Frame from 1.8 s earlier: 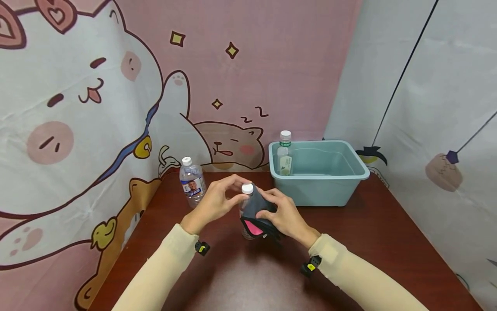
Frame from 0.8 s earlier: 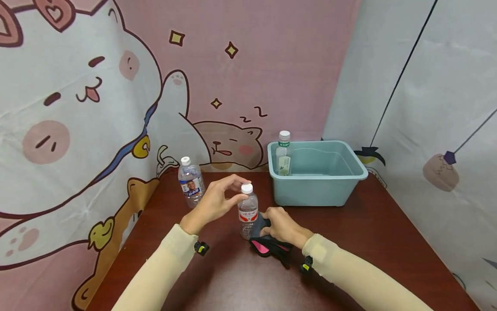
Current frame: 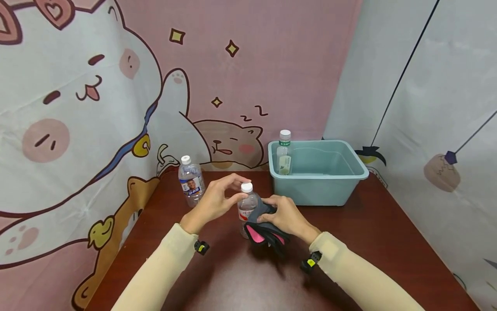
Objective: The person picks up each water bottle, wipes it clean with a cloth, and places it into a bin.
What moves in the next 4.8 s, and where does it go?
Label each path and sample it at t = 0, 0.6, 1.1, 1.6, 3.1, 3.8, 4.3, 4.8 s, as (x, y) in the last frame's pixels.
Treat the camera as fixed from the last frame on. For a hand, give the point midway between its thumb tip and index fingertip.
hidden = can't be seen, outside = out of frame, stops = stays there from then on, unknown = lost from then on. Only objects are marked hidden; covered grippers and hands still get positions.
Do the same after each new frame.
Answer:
dark gray and pink cloth: (264, 225) (261, 212) (267, 211) (281, 207) (270, 221) (272, 239) (272, 236) (270, 220)
right hand: (262, 211) (259, 198) (265, 198) (281, 193) (268, 208) (269, 229) (268, 222) (267, 204)

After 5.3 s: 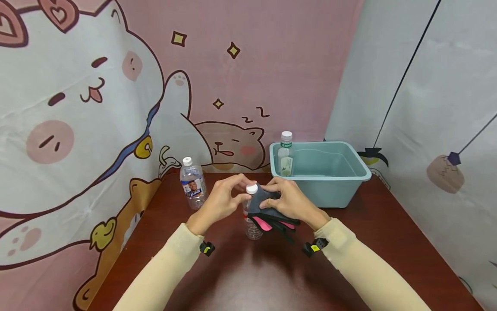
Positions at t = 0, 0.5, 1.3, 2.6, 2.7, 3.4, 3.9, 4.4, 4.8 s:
dark gray and pink cloth: (267, 212) (270, 219) (274, 240) (270, 216) (270, 214) (266, 213) (269, 220) (271, 235) (271, 238)
right hand: (264, 197) (268, 206) (270, 230) (267, 201) (266, 199) (263, 198) (268, 210) (269, 224) (269, 227)

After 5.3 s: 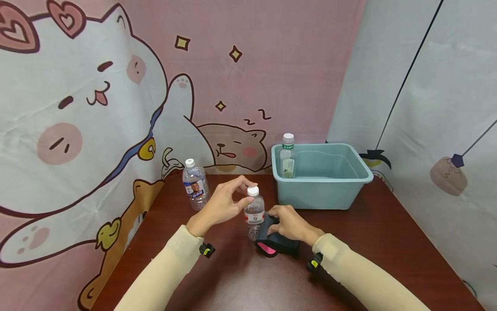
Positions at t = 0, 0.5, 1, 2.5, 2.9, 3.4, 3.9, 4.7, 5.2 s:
clear water bottle with red label: (255, 215) (253, 215) (252, 215) (259, 168) (282, 143) (308, 140) (310, 154) (307, 161) (304, 164)
dark gray and pink cloth: (273, 238) (272, 226) (270, 213) (292, 211) (300, 214) (305, 215) (309, 218) (312, 227) (313, 227)
left hand: (260, 194) (260, 193) (260, 194) (257, 139) (279, 115) (308, 119) (317, 134) (318, 144) (314, 146)
right hand: (270, 225) (269, 212) (268, 200) (297, 199) (305, 203) (309, 203) (313, 207) (314, 213) (315, 215)

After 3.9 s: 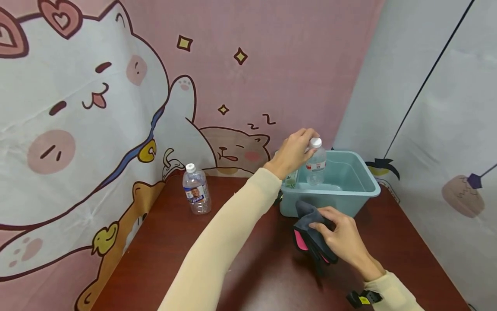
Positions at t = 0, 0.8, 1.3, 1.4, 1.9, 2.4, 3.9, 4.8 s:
clear water bottle with red label: (315, 164) (311, 170) (308, 172) stops
clear water bottle with blue label: (196, 190) (196, 190) (196, 190) (196, 190) (196, 190) (196, 190) (196, 191) (212, 202)
dark gray and pink cloth: (312, 232) (315, 240) (316, 241) (315, 241) (315, 243) (311, 246) (319, 236) (314, 233)
left hand: (324, 144) (324, 152) (320, 154) (320, 152) (320, 154) (310, 153) (198, 168) (215, 181)
right hand: (316, 220) (317, 226) (318, 227) (318, 228) (317, 229) (314, 232) (323, 224) (319, 222)

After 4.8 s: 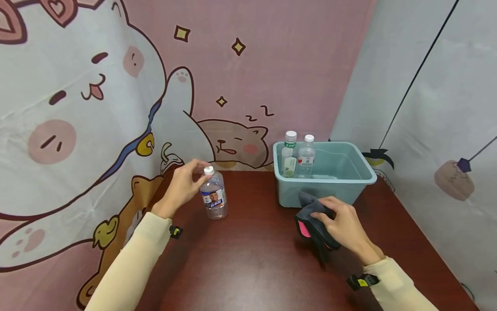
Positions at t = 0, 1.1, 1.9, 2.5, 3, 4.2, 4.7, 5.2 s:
clear water bottle with blue label: (213, 194) (254, 212) (263, 215) stops
dark gray and pink cloth: (314, 221) (292, 211) (276, 212) (279, 217) (282, 237) (280, 218) stops
left hand: (215, 172) (259, 192) (272, 196) stops
right hand: (318, 210) (299, 201) (277, 193) (283, 205) (281, 223) (283, 200) (275, 195) (279, 199)

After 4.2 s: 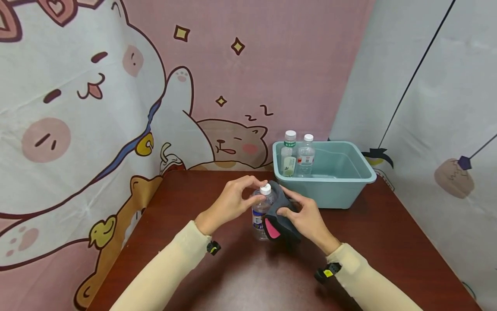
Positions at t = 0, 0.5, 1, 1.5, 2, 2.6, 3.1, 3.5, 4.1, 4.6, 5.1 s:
dark gray and pink cloth: (280, 217) (275, 214) (278, 215) (282, 228) (285, 239) (285, 237) (282, 225) (279, 211) (277, 211) (275, 212) (272, 212)
right hand: (283, 199) (274, 194) (279, 198) (283, 211) (281, 224) (282, 218) (283, 204) (282, 195) (287, 194) (287, 198) (280, 201)

